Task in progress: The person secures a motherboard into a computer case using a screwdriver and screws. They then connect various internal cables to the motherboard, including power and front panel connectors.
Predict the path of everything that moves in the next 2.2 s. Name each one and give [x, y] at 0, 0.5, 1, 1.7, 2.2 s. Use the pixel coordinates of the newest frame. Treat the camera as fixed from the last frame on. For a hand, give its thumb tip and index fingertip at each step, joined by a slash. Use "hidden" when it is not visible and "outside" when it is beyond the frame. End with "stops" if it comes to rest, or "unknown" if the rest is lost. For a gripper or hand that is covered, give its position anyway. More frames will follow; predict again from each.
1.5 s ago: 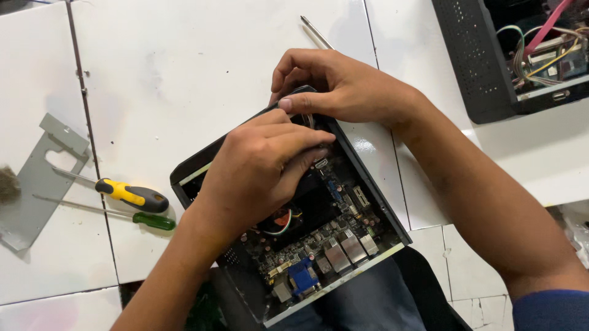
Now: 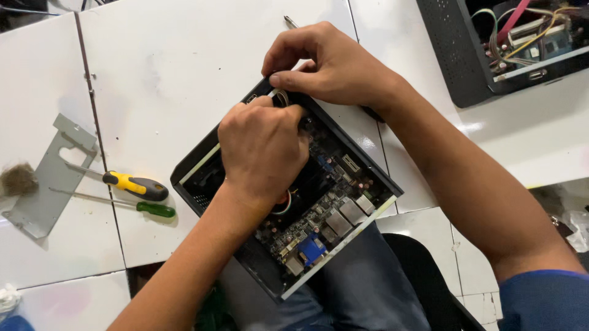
open black computer case with motherboard: [287, 188] [284, 190] [284, 189] [265, 187] [262, 186]
thin white front panel wires: [281, 97] [275, 97] [289, 114] [257, 116] [259, 111]
left hand: [293, 128]/[294, 130] [288, 129]/[290, 128] [299, 135]/[298, 115] [272, 122]/[262, 121] [255, 116]/[258, 107]
right hand: [272, 81]/[266, 76] [274, 83]/[268, 81] [271, 85]/[266, 80] [271, 126]/[259, 112] [271, 113]/[270, 103]

